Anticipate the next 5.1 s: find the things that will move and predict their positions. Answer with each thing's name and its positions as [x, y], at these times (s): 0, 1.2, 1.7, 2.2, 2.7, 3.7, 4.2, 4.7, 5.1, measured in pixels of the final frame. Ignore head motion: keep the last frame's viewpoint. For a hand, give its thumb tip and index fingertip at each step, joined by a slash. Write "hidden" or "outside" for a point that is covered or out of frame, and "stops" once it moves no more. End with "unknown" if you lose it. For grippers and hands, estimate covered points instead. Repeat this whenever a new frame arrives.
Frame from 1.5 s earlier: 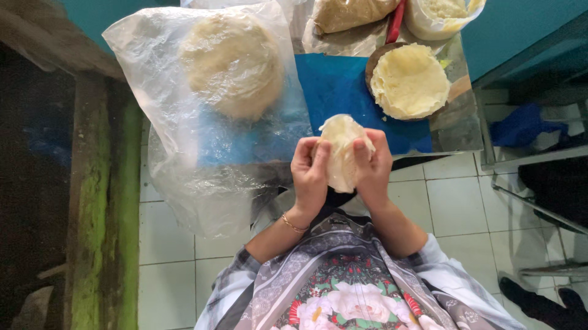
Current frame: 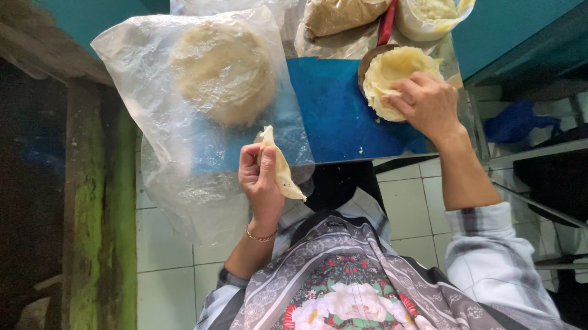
clear plastic bag: [207, 105] [207, 105] [207, 105] [207, 105] [207, 105] [207, 105] [207, 105] [219, 96] [195, 82]
thin round pastry wrapper: [280, 167] [293, 170] [309, 169] [351, 159] [409, 107] [401, 82] stops
left hand: [267, 150]/[267, 151] [283, 153]/[283, 154] [303, 153]/[303, 153] [339, 130]/[342, 132] [378, 106]/[372, 88] [397, 87]/[394, 59] [294, 200]/[310, 168] [268, 149]/[267, 146] [247, 62]/[246, 54]
right hand: [386, 97]/[395, 91] [428, 52]/[426, 49] [373, 103]/[378, 67] [400, 140]/[366, 131] [435, 84]/[437, 86] [401, 74]/[407, 51] [402, 119]/[408, 110] [274, 180]/[260, 162] [265, 148]/[262, 143]

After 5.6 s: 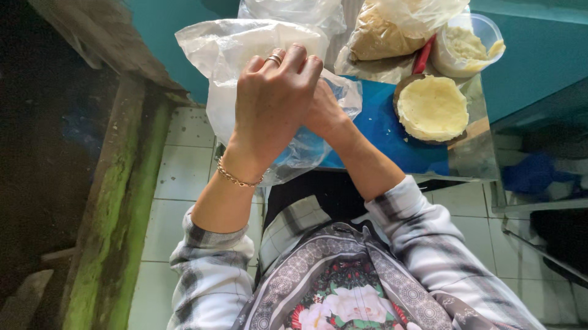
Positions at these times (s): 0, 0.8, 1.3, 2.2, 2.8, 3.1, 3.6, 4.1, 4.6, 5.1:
clear plastic bag: [253, 78] [281, 74] [270, 90] [242, 115] stops
small stack of round pastry wrappers: hidden hidden [339, 192] [356, 128] stops
thin round pastry wrapper: hidden hidden hidden hidden hidden hidden hidden [351, 133] [349, 125] [382, 80]
left hand: [306, 79]/[308, 67] [292, 90]/[289, 71] [285, 106]/[282, 77] [289, 170]/[294, 160] [323, 157]/[322, 152] [336, 162]/[336, 154] [342, 154]/[336, 150] [339, 149]/[336, 146] [343, 158]/[352, 143] [341, 166]/[350, 152]
right hand: [283, 96]/[279, 79] [281, 58]/[290, 30] [369, 172]/[362, 168] [358, 165]/[361, 154] [341, 163]/[345, 157] [346, 166]/[349, 158] [350, 155]/[353, 153] [356, 143]/[360, 140] [359, 133]/[362, 130] [415, 64]/[416, 69]

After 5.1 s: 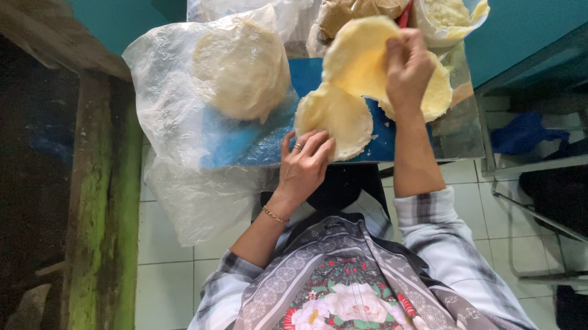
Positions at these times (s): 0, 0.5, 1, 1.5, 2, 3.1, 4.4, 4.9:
thin round pastry wrapper: [360, 57] [318, 129] [330, 125] [328, 133] [328, 137] [325, 144] [334, 134] [338, 139]
thin round pastry wrapper: [360, 57] [319, 130] [328, 127] [327, 135] [327, 139] [325, 145] [330, 137] [328, 148]
left hand: [325, 155]/[332, 140] [282, 128]/[311, 118] [312, 152]/[323, 129] [319, 171]/[323, 140] [313, 167]/[314, 142] [308, 178]/[305, 152] [322, 160]/[319, 152] [319, 131]/[320, 121]
right hand: [394, 36]/[396, 42] [334, 150]/[333, 143] [321, 165]/[328, 155] [322, 170]/[327, 160] [327, 163]/[332, 156] [320, 174]/[325, 166] [336, 136]/[345, 130] [343, 134]/[345, 129]

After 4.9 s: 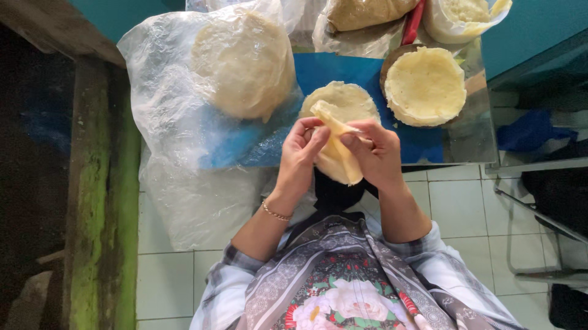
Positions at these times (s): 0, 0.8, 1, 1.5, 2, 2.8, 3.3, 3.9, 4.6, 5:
thin round pastry wrapper: [344, 142] [383, 122] [405, 92] [429, 80] [429, 80] hidden hidden hidden hidden hidden
thin round pastry wrapper: [333, 148] [308, 141] [277, 131] [325, 151] [440, 110] [425, 87] stops
left hand: [323, 129]/[324, 118] [272, 120]/[270, 119] [252, 117]/[251, 116] [325, 137]/[327, 128] [411, 82]/[407, 78] [408, 80]/[409, 53] [425, 116]/[428, 82] [313, 139]/[310, 134] [311, 144]/[313, 131] [321, 109]/[314, 105]
right hand: [348, 133]/[349, 127] [423, 89]/[417, 90] [434, 72]/[432, 73] [368, 124]/[344, 108] [460, 79]/[458, 88] [446, 67]/[460, 55] [430, 73]/[427, 53] [358, 149]/[361, 142] [334, 134]/[338, 129] [348, 115]/[351, 111]

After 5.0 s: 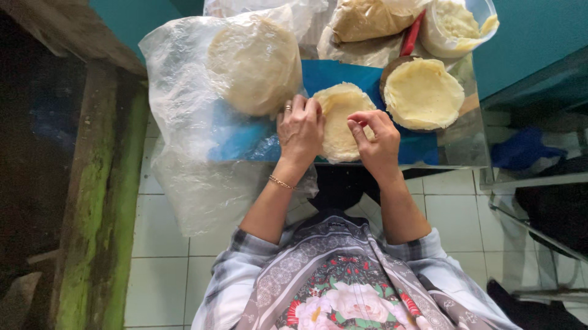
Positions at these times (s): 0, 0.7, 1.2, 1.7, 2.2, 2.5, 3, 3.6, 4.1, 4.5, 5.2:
thin round pastry wrapper: hidden [352, 129] [367, 121] [350, 130] [356, 150] [353, 146] [355, 159] [351, 172] [357, 164] [350, 154] [354, 164]
thin round pastry wrapper: hidden [350, 129] [365, 123] [346, 130] [354, 150] [348, 146] [350, 159] [349, 172] [354, 163] [347, 153] [351, 164]
left hand: [324, 115]/[317, 111] [345, 137]/[341, 124] [361, 138]/[351, 132] [354, 147]/[347, 142] [354, 148]/[353, 142] [328, 136]/[333, 134] [328, 147]/[333, 141] [343, 148]/[341, 144] [348, 153]/[341, 145] [345, 150]/[340, 147] [351, 152]/[343, 145]
right hand: [349, 121]/[352, 117] [371, 125]/[365, 121] [370, 138]/[369, 131] [370, 138]/[374, 122] [360, 142]/[365, 140] [387, 138]/[383, 138] [375, 145]/[377, 147] [362, 151]/[368, 149] [372, 154]/[378, 150] [359, 154]/[368, 145] [366, 150]/[363, 150]

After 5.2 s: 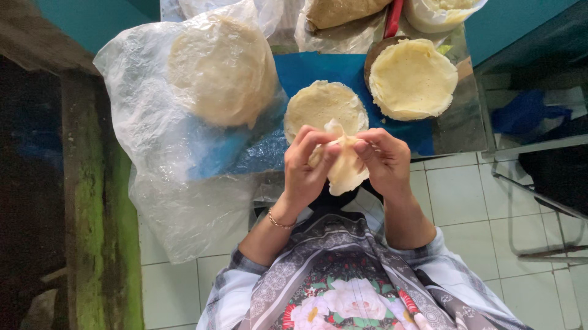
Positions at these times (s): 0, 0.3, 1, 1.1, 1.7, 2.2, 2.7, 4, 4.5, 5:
thin round pastry wrapper: [346, 160] [346, 161] [347, 159] [347, 160] [344, 156] [345, 157] [355, 169] [459, 108] [412, 72] [412, 77]
thin round pastry wrapper: [343, 160] [343, 161] [344, 159] [344, 160] [341, 156] [341, 157] [346, 163] [239, 146] [244, 145] [299, 142]
left hand: [341, 149]/[333, 142] [347, 155]/[337, 147] [341, 154]/[337, 148] [337, 152]/[335, 145] [338, 149]/[334, 141] [347, 156]/[338, 144] [335, 147]/[327, 143] [226, 142]/[231, 145] [235, 143]/[240, 149] [300, 144]/[301, 141]
right hand: [358, 144]/[355, 143] [353, 147]/[352, 146] [352, 147]/[353, 145] [352, 147]/[353, 145] [349, 152]/[358, 137] [350, 149]/[355, 141] [365, 144]/[362, 145] [485, 82]/[495, 83] [407, 91]/[411, 88] [380, 109]/[390, 96]

